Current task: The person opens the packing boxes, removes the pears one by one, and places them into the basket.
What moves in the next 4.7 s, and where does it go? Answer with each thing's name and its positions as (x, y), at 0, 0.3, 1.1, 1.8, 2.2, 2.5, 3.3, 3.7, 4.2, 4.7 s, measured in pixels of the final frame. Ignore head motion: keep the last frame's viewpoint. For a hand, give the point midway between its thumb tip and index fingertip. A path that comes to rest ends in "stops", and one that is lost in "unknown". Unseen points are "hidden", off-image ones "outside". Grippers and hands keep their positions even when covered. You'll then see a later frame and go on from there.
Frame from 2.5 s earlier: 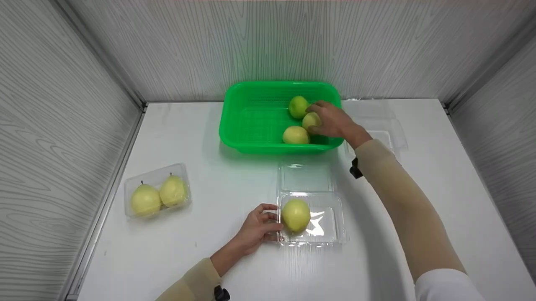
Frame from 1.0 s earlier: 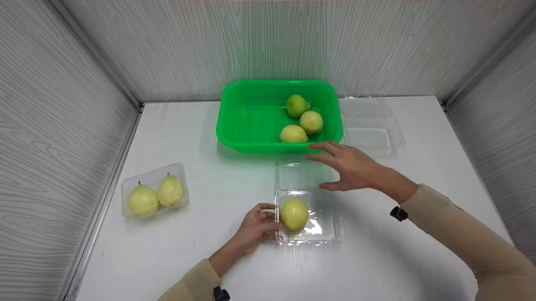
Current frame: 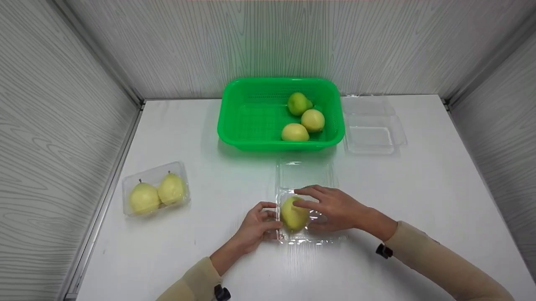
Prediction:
yellow pear: (295, 213) (295, 213) (294, 216) (294, 218) (299, 215) (302, 212) (312, 194) (313, 176) (317, 153) (319, 133)
right hand: (298, 210) (293, 216) (287, 218) (288, 218) (292, 217) (295, 214) (306, 197) (307, 180) (310, 156) (312, 135)

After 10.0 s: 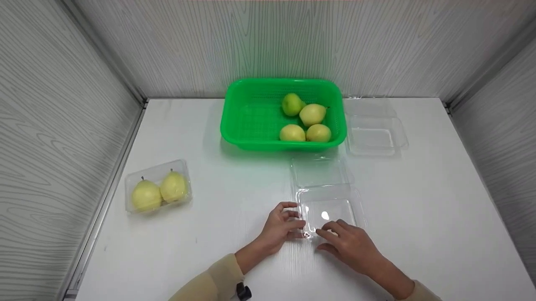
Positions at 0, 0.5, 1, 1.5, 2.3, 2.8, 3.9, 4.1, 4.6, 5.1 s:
clear plastic clamshell box: (325, 197) (332, 198) (340, 198) (349, 199) (366, 201) (376, 201) (399, 200) (405, 200) (422, 199) (425, 200)
left hand: (299, 210) (303, 209) (288, 190) (272, 171) (254, 147) (252, 143) stops
right hand: (314, 236) (317, 235) (326, 237) (335, 236) (354, 238) (364, 240) (388, 237) (395, 236) (412, 236) (413, 233)

